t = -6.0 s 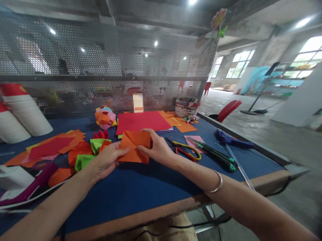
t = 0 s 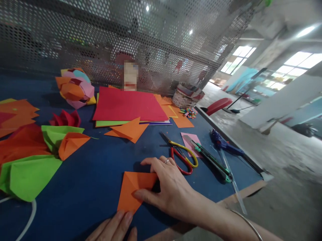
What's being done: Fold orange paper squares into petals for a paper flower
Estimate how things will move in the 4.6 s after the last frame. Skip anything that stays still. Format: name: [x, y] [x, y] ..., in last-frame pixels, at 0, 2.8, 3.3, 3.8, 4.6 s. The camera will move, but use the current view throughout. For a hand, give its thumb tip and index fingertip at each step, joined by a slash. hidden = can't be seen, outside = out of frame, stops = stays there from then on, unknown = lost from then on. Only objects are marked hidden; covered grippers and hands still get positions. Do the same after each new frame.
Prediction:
orange paper square: [135, 190] [133, 194] [135, 203] [119, 216] outside
right hand: [134, 196]/[141, 166] [137, 182]/[132, 163] [141, 181]/[132, 179] [142, 193]/[131, 209] [135, 205]/[114, 215]

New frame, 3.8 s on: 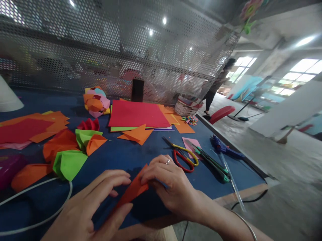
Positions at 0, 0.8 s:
orange paper square: [133, 190] [124, 205]
right hand: [149, 177]/[142, 186] [144, 183]/[130, 187]

